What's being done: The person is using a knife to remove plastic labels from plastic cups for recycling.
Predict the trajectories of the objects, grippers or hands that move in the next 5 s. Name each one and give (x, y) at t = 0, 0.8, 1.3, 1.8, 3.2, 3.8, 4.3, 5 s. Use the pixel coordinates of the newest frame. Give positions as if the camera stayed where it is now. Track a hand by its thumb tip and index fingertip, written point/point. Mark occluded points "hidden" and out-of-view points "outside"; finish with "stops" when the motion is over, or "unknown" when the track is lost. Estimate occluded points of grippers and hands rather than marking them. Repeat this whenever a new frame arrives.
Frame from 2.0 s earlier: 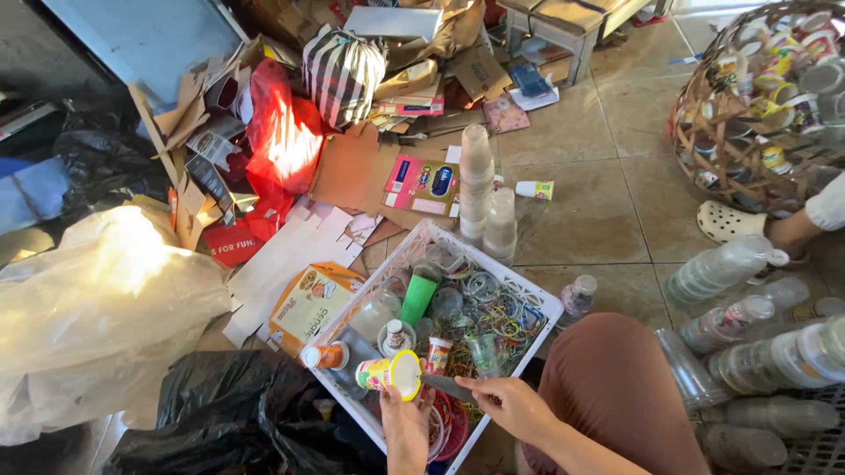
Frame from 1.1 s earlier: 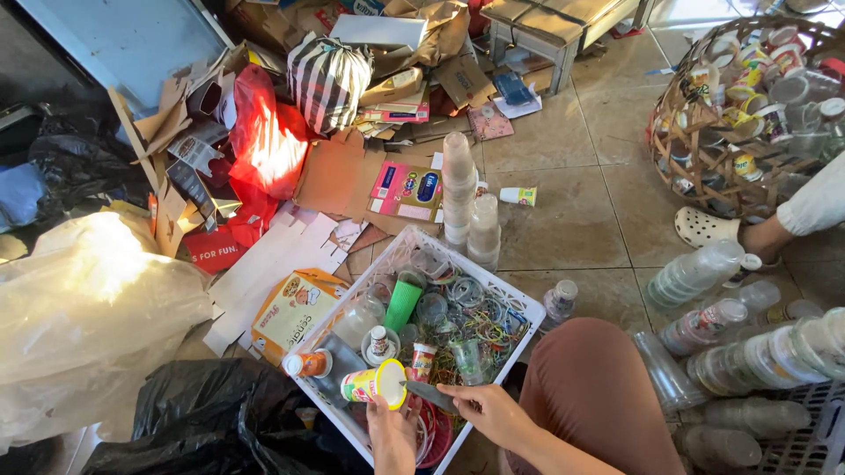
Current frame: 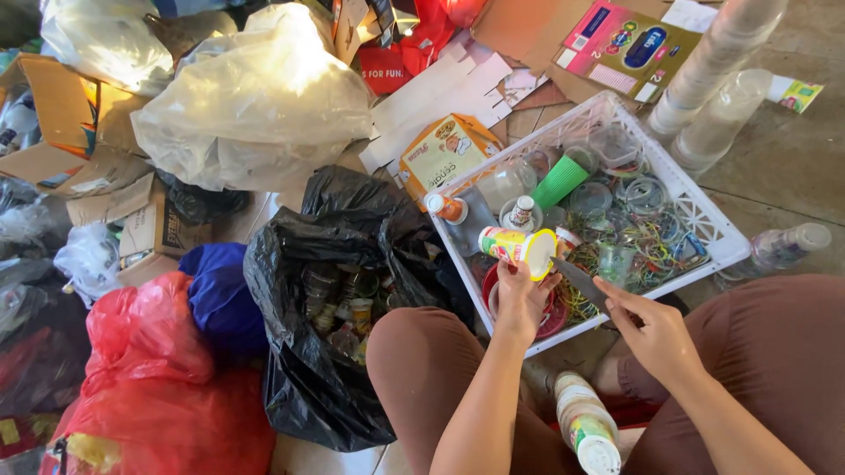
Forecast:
metal kitchen knife: (601, 298) (600, 305) (596, 307) (599, 307) (638, 325) (643, 318) (647, 316) (619, 299)
yellow-rimmed plastic cup with yellow-green label: (519, 248) (520, 249) (521, 249) (519, 248) (608, 301) (551, 268) (520, 271) (567, 291)
left hand: (524, 265)/(514, 248) (523, 270)/(521, 244) (527, 269)/(528, 240) (523, 273)/(515, 246) (648, 336)/(570, 263) (574, 298)/(540, 265) (487, 277)/(531, 261) (598, 315)/(525, 279)
right hand: (612, 312)/(602, 279) (613, 317)/(599, 288) (607, 316)/(592, 291) (611, 317)/(597, 291) (617, 314)/(632, 277) (618, 298)/(634, 284) (624, 308)/(642, 274) (605, 322)/(619, 282)

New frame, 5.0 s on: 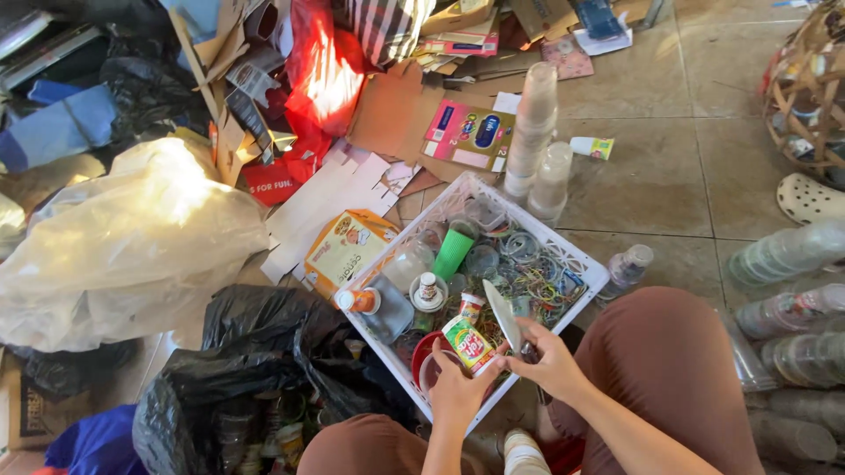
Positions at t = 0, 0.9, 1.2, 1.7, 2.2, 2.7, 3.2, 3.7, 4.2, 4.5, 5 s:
metal kitchen knife: (514, 339) (542, 356) (541, 357) (519, 335) (514, 330) (523, 330) (538, 333) (530, 326) (511, 315) (485, 349) (490, 349)
yellow-rimmed plastic cup with yellow-green label: (470, 346) (489, 326) (486, 324) (460, 338) (455, 334) (471, 338) (478, 322) (469, 326) (437, 312) (420, 324) (420, 322)
left hand: (501, 361)/(432, 344) (457, 339)/(483, 339) (455, 337)/(480, 328) (442, 336)/(464, 327) (449, 332)/(461, 328) (452, 340)/(474, 325) (469, 350)/(468, 322) (473, 350)/(467, 323) (467, 329)/(449, 311) (411, 334)/(414, 319) (429, 345)/(408, 311)
right hand: (508, 365)/(510, 323) (522, 335)/(519, 308) (523, 336)/(522, 310) (497, 353)/(507, 308) (492, 350)/(500, 332) (499, 345)/(512, 314) (510, 336)/(524, 307) (504, 337)/(516, 308) (519, 333)/(515, 316) (498, 360)/(486, 341) (502, 353)/(484, 335)

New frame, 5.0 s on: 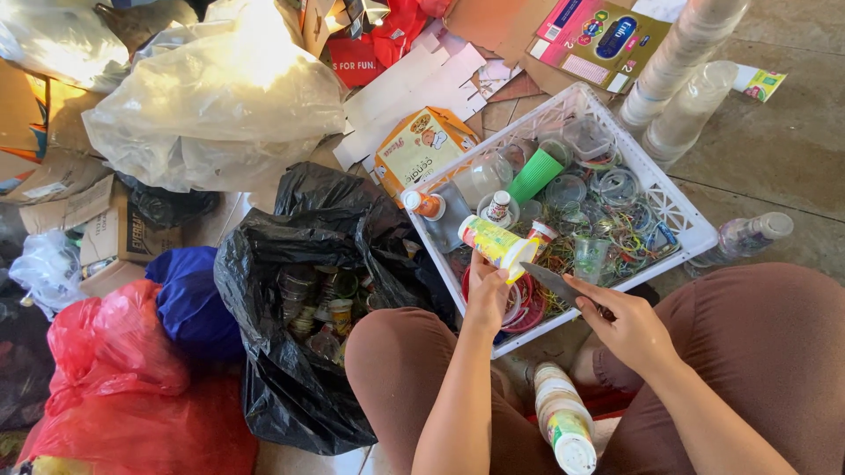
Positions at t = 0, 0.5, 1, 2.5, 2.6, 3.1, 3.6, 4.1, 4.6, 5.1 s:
metal kitchen knife: (570, 293) (568, 300) (564, 300) (560, 312) (567, 319) (574, 327) (596, 333) (614, 330) (608, 328) (602, 326)
yellow-rimmed plastic cup with yellow-green label: (499, 247) (495, 245) (496, 243) (497, 243) (494, 243) (492, 245) (538, 261) (548, 264) (558, 269) (553, 269)
left hand: (505, 271)/(488, 233) (503, 270)/(478, 235) (495, 264)/(480, 237) (508, 268)/(488, 245) (506, 267)/(488, 245) (506, 265)/(488, 245) (551, 275)/(536, 262) (557, 276)/(544, 269) (561, 276)/(557, 281) (556, 279)/(550, 275)
right hand: (584, 300)/(569, 277) (582, 305)/(564, 284) (573, 305)/(558, 282) (568, 314)/(555, 290) (571, 318)/(556, 294) (576, 319)/(553, 298) (569, 308)/(565, 293) (582, 299)/(582, 292) (579, 296)/(578, 292) (571, 299)/(572, 293)

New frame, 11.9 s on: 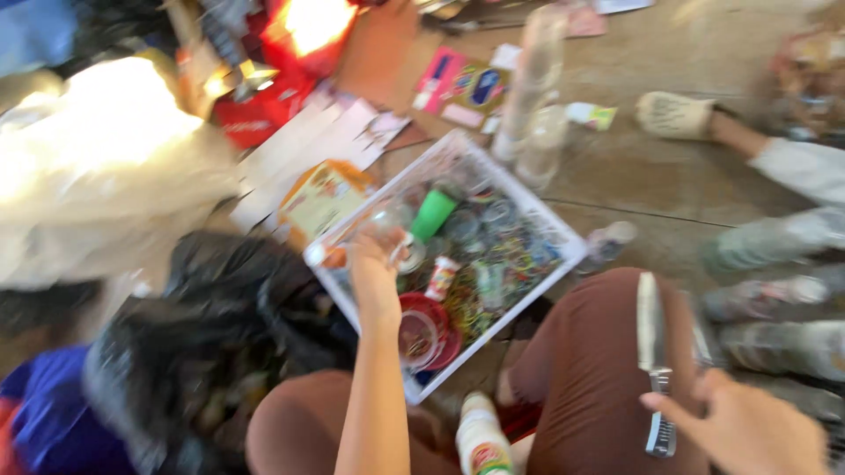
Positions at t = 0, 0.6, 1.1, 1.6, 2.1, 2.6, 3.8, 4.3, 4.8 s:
metal kitchen knife: (655, 365) (630, 346) (624, 340) (619, 334) (521, 350) (512, 304) (569, 311) (573, 314) (574, 316)
plastic cup with red-orange label: (441, 277) (465, 261) (470, 261) (442, 247) (408, 303) (475, 345) (502, 328) stops
left hand: (378, 242)/(377, 230) (469, 269)/(441, 255) (482, 268)/(451, 256) (448, 250)/(427, 241) (390, 303)/(405, 278) (460, 352)/(462, 316) unknown
right hand: (656, 408)/(705, 422) (627, 386)/(642, 389) unknown

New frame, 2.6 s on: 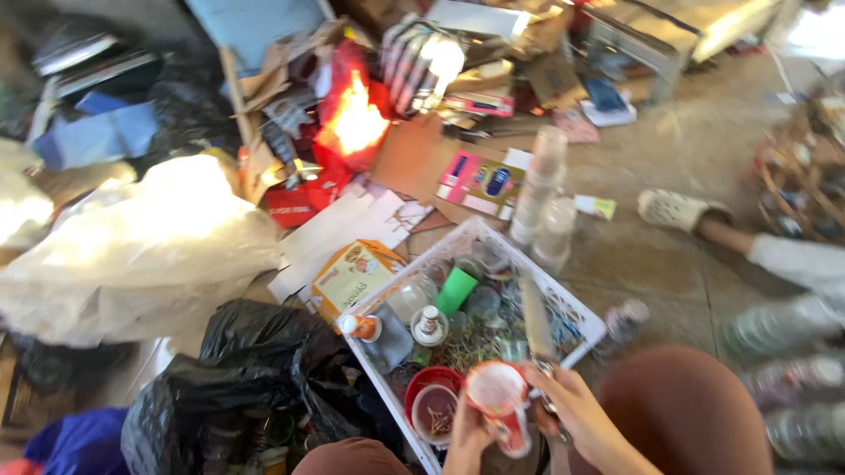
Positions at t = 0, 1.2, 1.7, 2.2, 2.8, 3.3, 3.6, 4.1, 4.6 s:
metal kitchen knife: (541, 350) (590, 358) (594, 359) (599, 358) (568, 364) (528, 386) (505, 368) (482, 366) (493, 390)
plastic cup with red-orange label: (500, 402) (526, 383) (528, 383) (530, 378) (501, 392) (485, 413) (473, 403) (462, 401) (465, 400)
right hand: (535, 376)/(519, 380) (560, 383)/(556, 384) (565, 386)/(561, 385) (569, 392)/(562, 386) (539, 395)/(535, 393) (539, 386)/(506, 381) (514, 370)/(492, 380) (491, 378)/(476, 380) (495, 381)/(480, 378)

